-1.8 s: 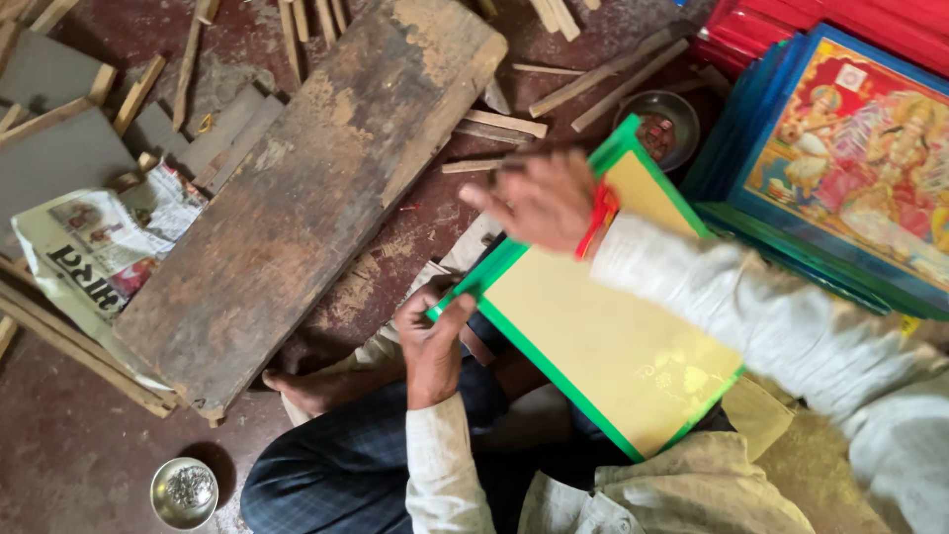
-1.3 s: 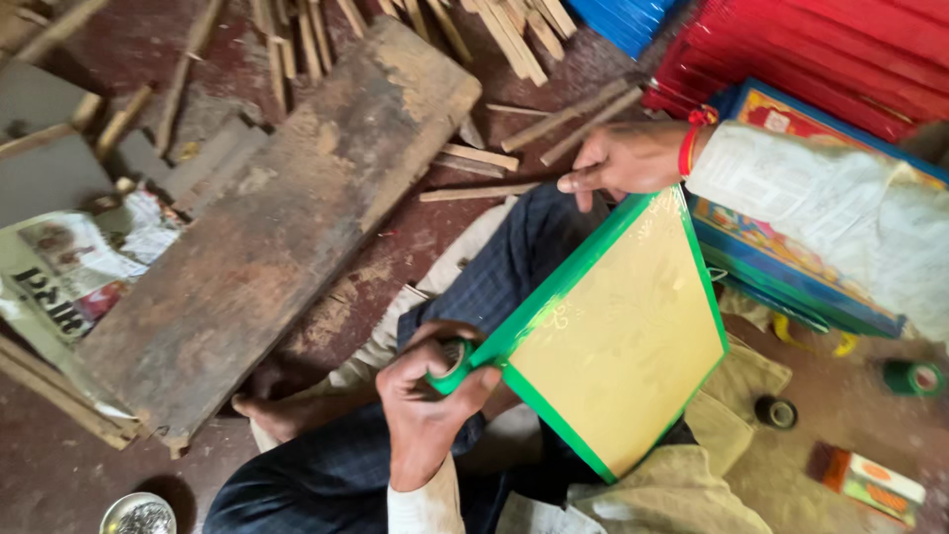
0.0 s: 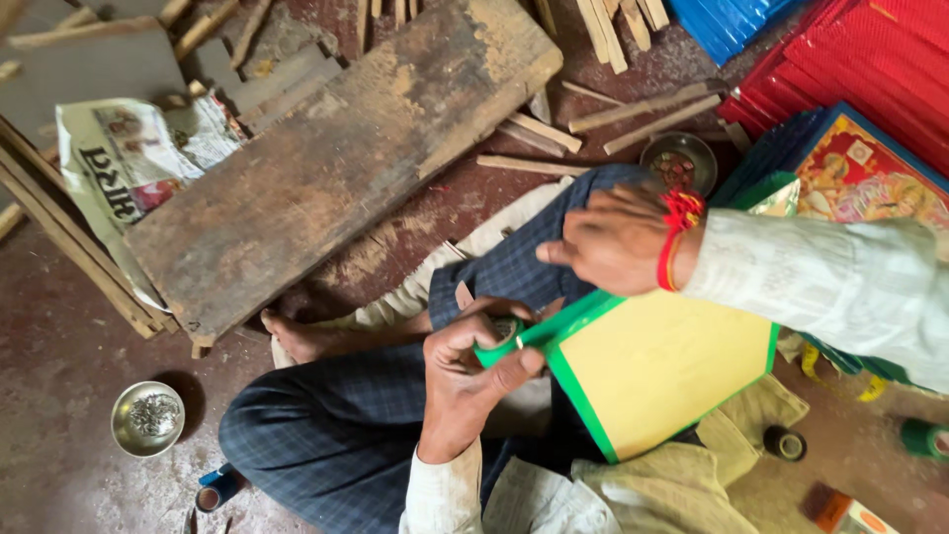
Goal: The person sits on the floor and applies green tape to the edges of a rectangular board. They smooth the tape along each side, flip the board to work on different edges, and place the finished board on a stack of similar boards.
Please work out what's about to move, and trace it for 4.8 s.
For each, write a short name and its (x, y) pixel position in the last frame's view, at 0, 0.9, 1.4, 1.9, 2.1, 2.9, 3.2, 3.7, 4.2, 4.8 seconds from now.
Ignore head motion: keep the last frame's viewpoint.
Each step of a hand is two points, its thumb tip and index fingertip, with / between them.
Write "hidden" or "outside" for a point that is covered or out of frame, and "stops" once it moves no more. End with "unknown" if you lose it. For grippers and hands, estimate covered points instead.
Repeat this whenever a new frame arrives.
green-edged picture board: (667, 349) (671, 342) (690, 295) (652, 321) (643, 332) (626, 337) stops
green tape roll: (498, 340) (520, 330) (496, 342) (483, 279) (478, 260) (440, 259) (445, 269) (434, 268) (423, 279) (402, 248)
left hand: (537, 354)/(501, 360) (540, 327)/(522, 350) (526, 327)/(508, 351) (504, 266)/(501, 275) (490, 251)/(490, 254) (454, 261)/(429, 244) (420, 296)/(406, 289) (462, 290)/(454, 286) (483, 263)/(476, 265) (474, 269)/(476, 271)
right hand: (554, 251)/(601, 251) (550, 285)/(548, 277) (547, 333)/(537, 311) (718, 175)/(710, 164) (714, 192)/(708, 188) (473, 261)/(440, 223) (461, 264)/(419, 237) (458, 260)/(415, 232) (458, 258)/(417, 227) (451, 241)/(419, 213)

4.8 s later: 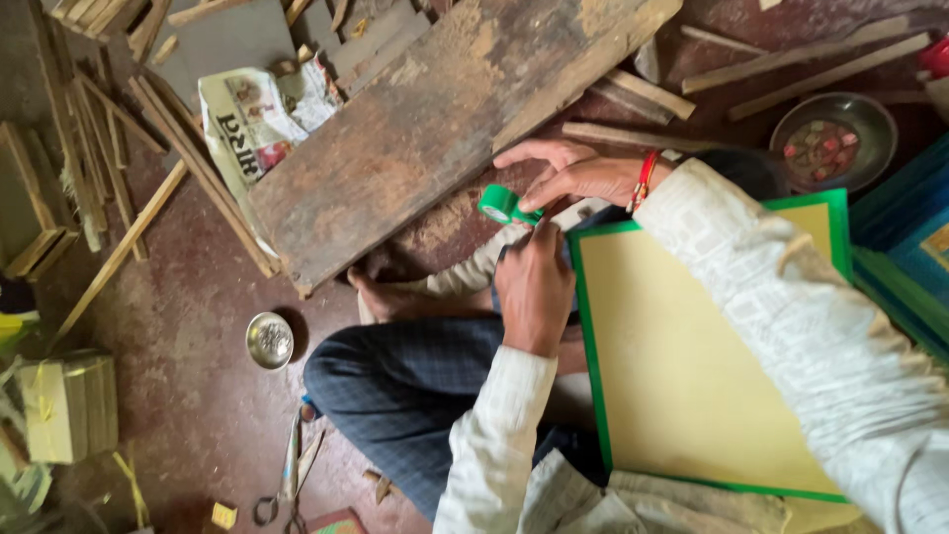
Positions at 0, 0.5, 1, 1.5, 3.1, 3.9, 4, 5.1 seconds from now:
green-edged picture board: (715, 349) (715, 349) (733, 379) (720, 366) (696, 343) (762, 271) (784, 280) outside
green tape roll: (498, 203) (533, 158) (848, 101) (811, 93) (380, 203) stops
left hand: (555, 246)/(557, 249) (566, 264)/(548, 239) (614, 286)/(585, 250) (570, 303)/(568, 289) (516, 325)/(514, 304) (753, 427)/(789, 415) (759, 438)/(808, 415) outside
right hand: (537, 212)/(510, 176) (550, 179)/(535, 131) (834, 150)/(878, 92) (824, 138)/(869, 73) (811, 348)/(817, 313) outside outside outside

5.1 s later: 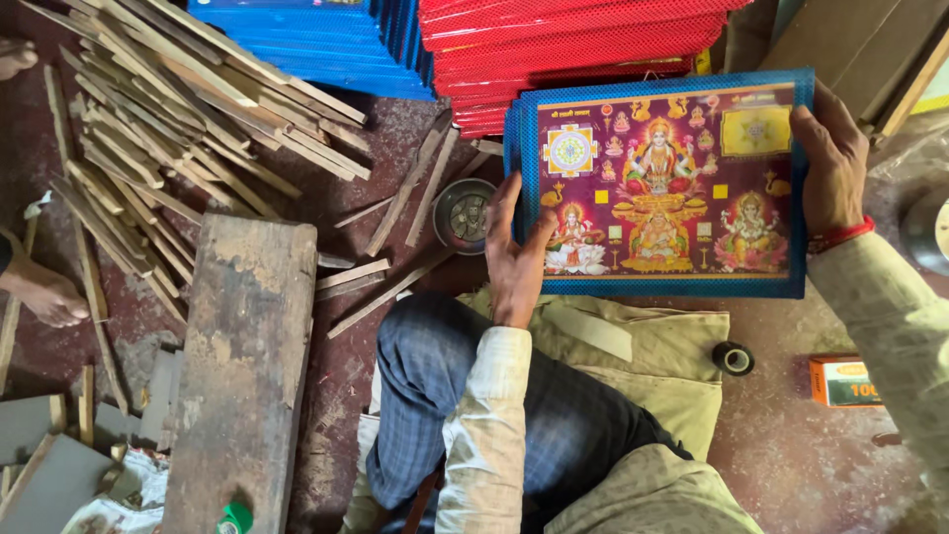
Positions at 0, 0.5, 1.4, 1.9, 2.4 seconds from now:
left hand: (549, 213)/(514, 173) (547, 217)/(510, 174) (490, 362)/(466, 330) (452, 505)/(445, 490) (497, 473)/(489, 466)
right hand: (798, 117)/(795, 80) (778, 132)/(786, 81) (728, 194)/(741, 166) (447, 394)/(430, 388) (451, 380)/(442, 380)

